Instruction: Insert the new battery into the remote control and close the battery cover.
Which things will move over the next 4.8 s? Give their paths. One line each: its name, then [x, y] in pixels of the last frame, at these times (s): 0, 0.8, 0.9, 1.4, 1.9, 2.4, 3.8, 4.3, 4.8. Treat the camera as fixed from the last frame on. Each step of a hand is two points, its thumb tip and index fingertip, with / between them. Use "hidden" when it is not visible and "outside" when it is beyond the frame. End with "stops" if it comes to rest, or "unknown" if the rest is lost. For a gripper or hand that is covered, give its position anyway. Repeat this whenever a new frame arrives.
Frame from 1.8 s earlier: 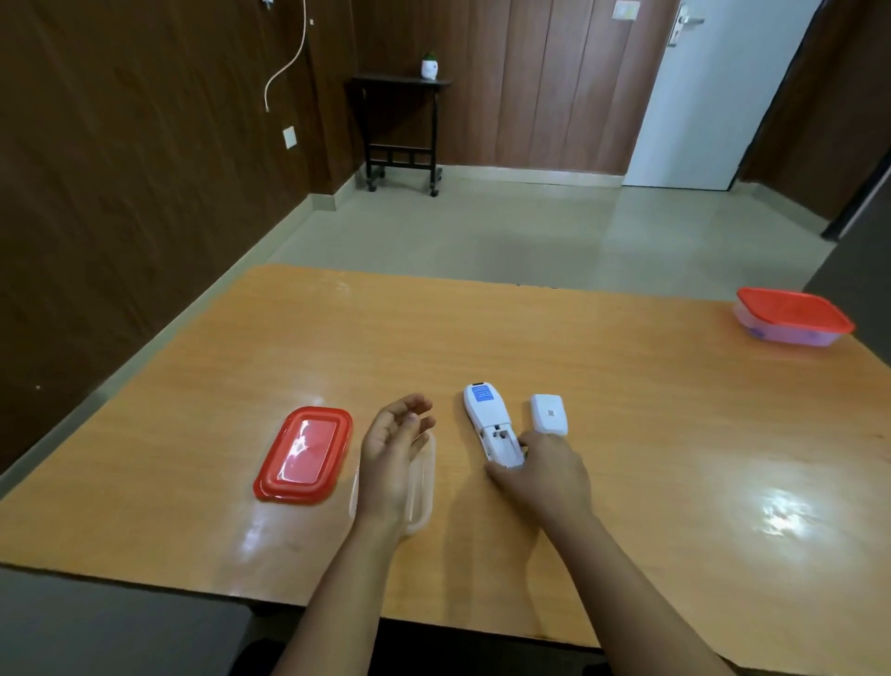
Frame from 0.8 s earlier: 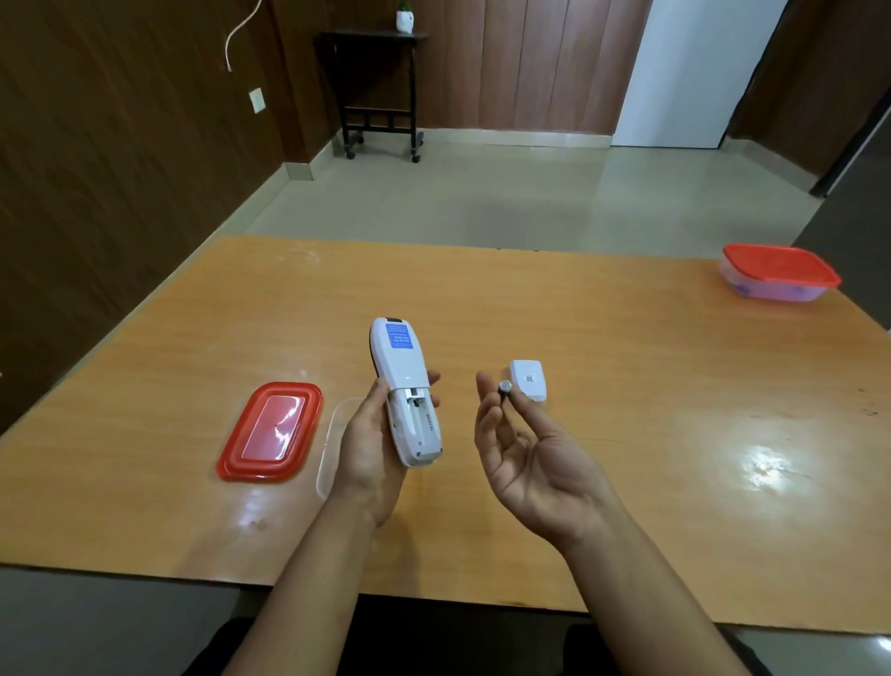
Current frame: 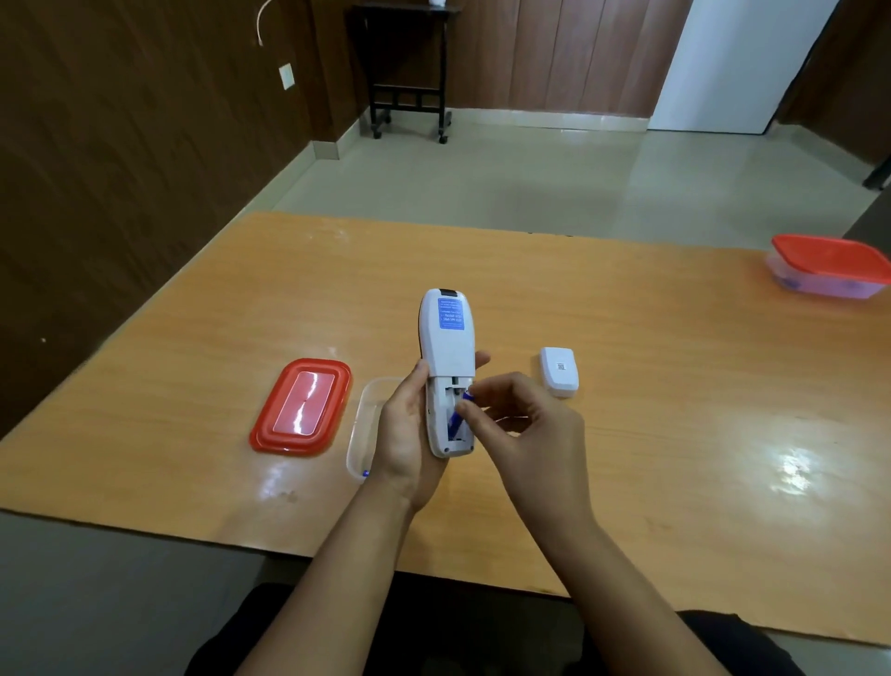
white remote control: [448, 372] [318, 359] [305, 360] [318, 361] [370, 363] [417, 367] [437, 382] stops
blue battery: [458, 415] [327, 390] [315, 392] [328, 391] [379, 396] [422, 407] [448, 418] [447, 410] [449, 407]
blue battery: [366, 474] [366, 474] [366, 474] [368, 443] [429, 409] [490, 376] [447, 409] [455, 404] [457, 403]
left hand: [428, 361]/[467, 344] [300, 347]/[332, 322] [289, 349]/[320, 322] [297, 349]/[327, 327] [354, 349]/[387, 324] [395, 354]/[430, 330] [422, 372]/[461, 350] [418, 376]/[454, 351] [421, 369]/[446, 341]
right hand: [462, 402]/[467, 390] [432, 415]/[413, 403] [399, 424]/[391, 421] [383, 443]/[383, 431] [454, 410]/[446, 384] [496, 384]/[504, 373] [450, 419]/[436, 388] [479, 386]/[482, 386] [544, 358]/[570, 340]

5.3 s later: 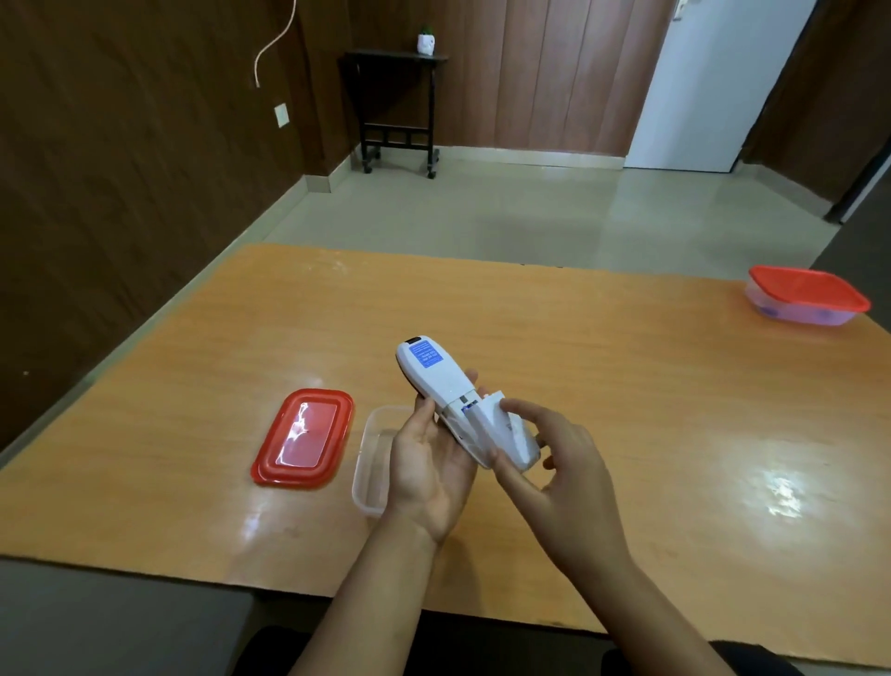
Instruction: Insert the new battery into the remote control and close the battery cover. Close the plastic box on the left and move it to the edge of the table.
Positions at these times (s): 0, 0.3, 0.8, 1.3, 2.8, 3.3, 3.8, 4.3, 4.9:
white remote control: [457, 399] [458, 400] [451, 404] [458, 397] [497, 445] stops
white battery cover: [507, 429] [496, 432] [480, 432] [485, 431] hidden hidden hidden hidden hidden
red plastic lid: [303, 436] [303, 436] [303, 436] [303, 436] [316, 424] [354, 401] [405, 425] [398, 453] [403, 454]
left hand: [437, 395]/[458, 377] [438, 398]/[459, 376] [468, 411]/[455, 369] [475, 412]/[464, 377] [345, 426]/[318, 402] [323, 396]/[368, 397] [368, 429]/[385, 417] [359, 461]/[372, 442] [369, 455]/[377, 399]
right hand: [491, 454]/[497, 407] [481, 457]/[486, 411] [479, 445]/[488, 399] [499, 454]/[490, 440] [525, 441]/[522, 433] [470, 441]/[459, 416] [438, 452]/[447, 428] [419, 477]/[432, 422] [414, 477]/[436, 401]

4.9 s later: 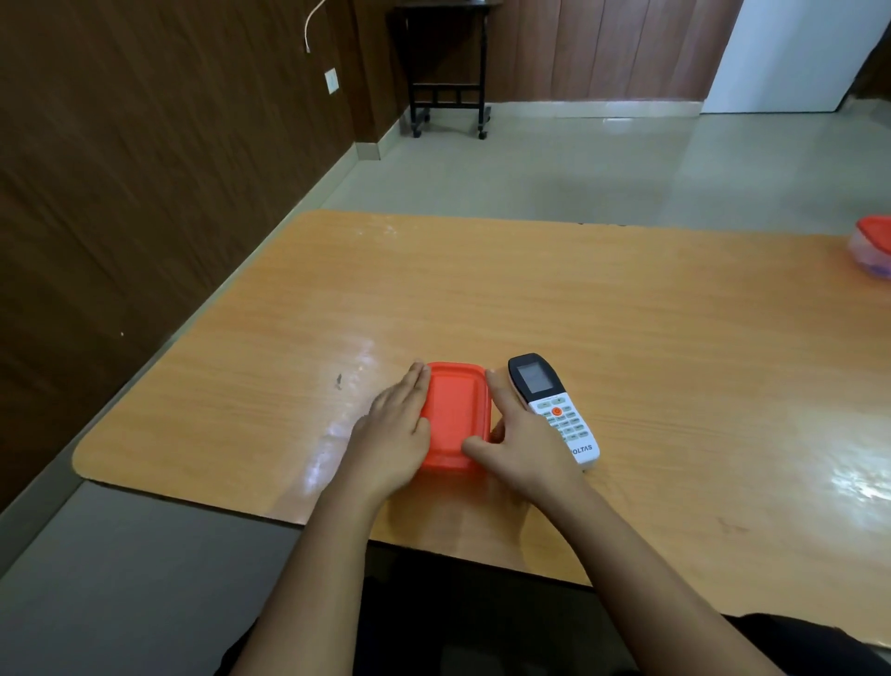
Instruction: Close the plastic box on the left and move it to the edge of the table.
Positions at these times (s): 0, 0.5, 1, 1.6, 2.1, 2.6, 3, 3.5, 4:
white remote control: [554, 408] [554, 408] [554, 408] [554, 408] [554, 408] [544, 406] [619, 347] [593, 346] [597, 353]
red plastic lid: [452, 414] [452, 416] [456, 406] [194, 388] [178, 387] [169, 391] stops
clear plastic box: [448, 470] [448, 470] [329, 442] [206, 414] [191, 407] [175, 428] stops
left hand: [420, 413]/[427, 360] [419, 415]/[429, 364] [502, 438]/[437, 372] [234, 418]/[192, 361] [220, 411]/[178, 361] [479, 419]/[471, 390] [507, 420]/[500, 388] [507, 419]/[502, 390] [503, 408]/[500, 384]
right hand: [464, 436]/[487, 362] [478, 418]/[492, 361] [516, 495]/[511, 465] [503, 482]/[498, 448] [504, 482]/[497, 449] [545, 437]/[562, 387] [597, 354]/[634, 353] [571, 356]/[613, 346] [613, 352]/[638, 346]

